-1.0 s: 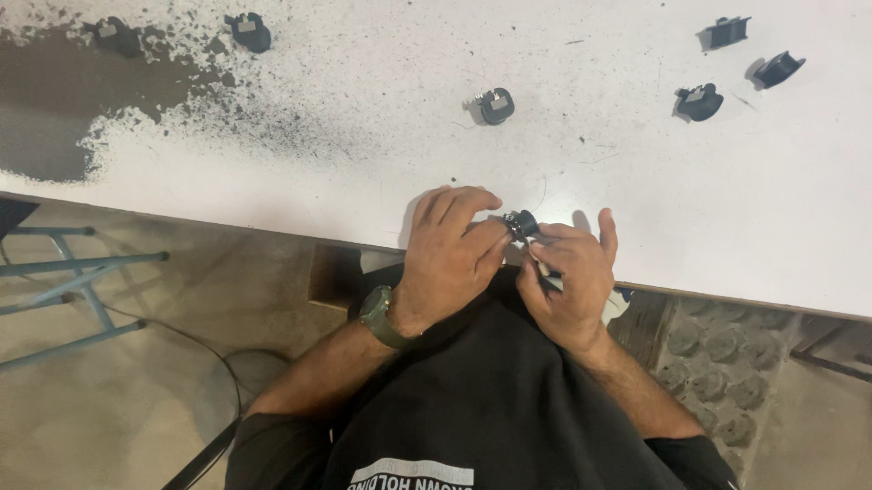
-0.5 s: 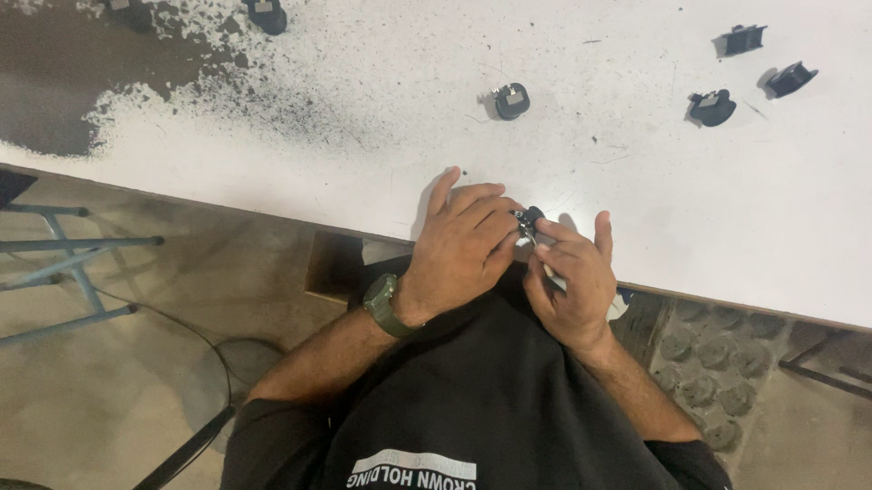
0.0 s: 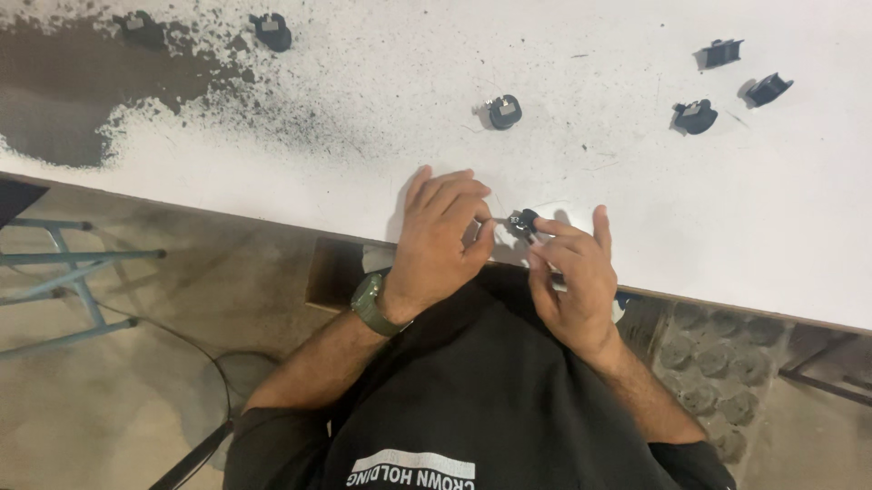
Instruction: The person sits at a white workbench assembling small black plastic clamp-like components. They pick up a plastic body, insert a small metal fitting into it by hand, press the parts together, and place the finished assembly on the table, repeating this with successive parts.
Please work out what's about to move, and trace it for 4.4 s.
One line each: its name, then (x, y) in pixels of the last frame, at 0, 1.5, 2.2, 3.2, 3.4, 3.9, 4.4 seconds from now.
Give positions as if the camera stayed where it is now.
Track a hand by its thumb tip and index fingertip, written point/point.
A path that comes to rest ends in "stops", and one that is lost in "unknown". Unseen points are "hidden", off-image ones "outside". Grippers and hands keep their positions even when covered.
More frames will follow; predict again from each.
small knife with cream handle: (550, 267) (558, 225) (554, 226) (552, 225) (555, 216) (546, 268) (547, 275)
left hand: (490, 225)/(486, 215) (493, 265)/(493, 221) (517, 246)/(521, 235) (501, 242)/(492, 234) (503, 242)/(492, 233) (512, 248)/(501, 240) (512, 250)/(502, 239)
right hand: (538, 252)/(539, 249) (524, 251)/(544, 233) (524, 253)/(541, 233) (523, 254)/(539, 230) (532, 253)/(541, 226) (531, 262)/(545, 253) (534, 259)/(539, 255)

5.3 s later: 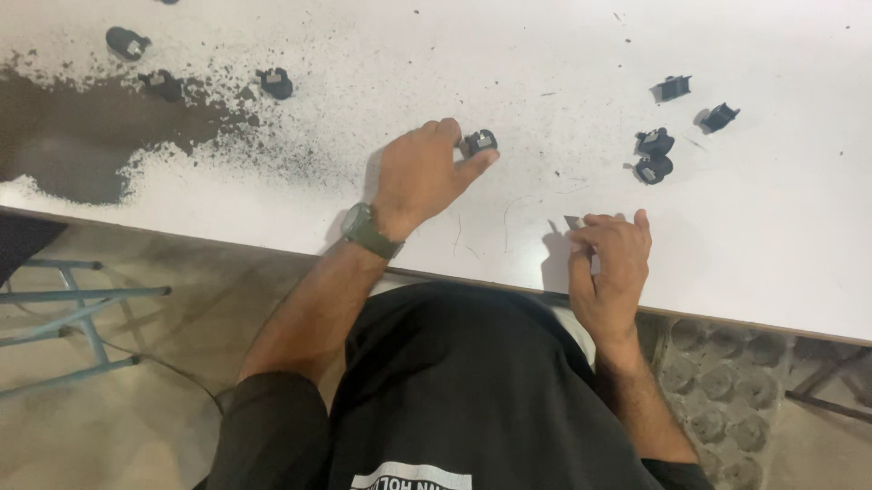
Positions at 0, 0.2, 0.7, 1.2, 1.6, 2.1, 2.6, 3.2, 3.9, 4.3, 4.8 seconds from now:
black plastic bobbin with metal fitting: (481, 144) (478, 142) (516, 258) (513, 256) (514, 259) (513, 258) (512, 258) (512, 258) (507, 253) (508, 257) (511, 261)
small knife with cream handle: (586, 235) (582, 237) (538, 240) (541, 247) (532, 288) (533, 294) (532, 294) (531, 296) (544, 240) (536, 247) (534, 251)
left hand: (493, 155)/(455, 148) (494, 137)/(467, 141) (513, 276)/(508, 254) (493, 271)/(495, 260) (494, 273)/(495, 263) (503, 280)/(503, 270) (498, 272)/(496, 264) (495, 269)/(495, 258) (482, 265)/(470, 234) (488, 261)/(487, 251) (496, 267)/(494, 260)
right hand: (583, 252)/(575, 239) (580, 247)/(572, 238) (516, 282)/(520, 244) (514, 279)/(530, 253) (521, 286)/(537, 277) (520, 284)/(527, 281) (518, 284)/(526, 283) (519, 284)/(526, 285) (515, 278)/(532, 241) (507, 273)/(523, 252) (507, 277)/(519, 255)

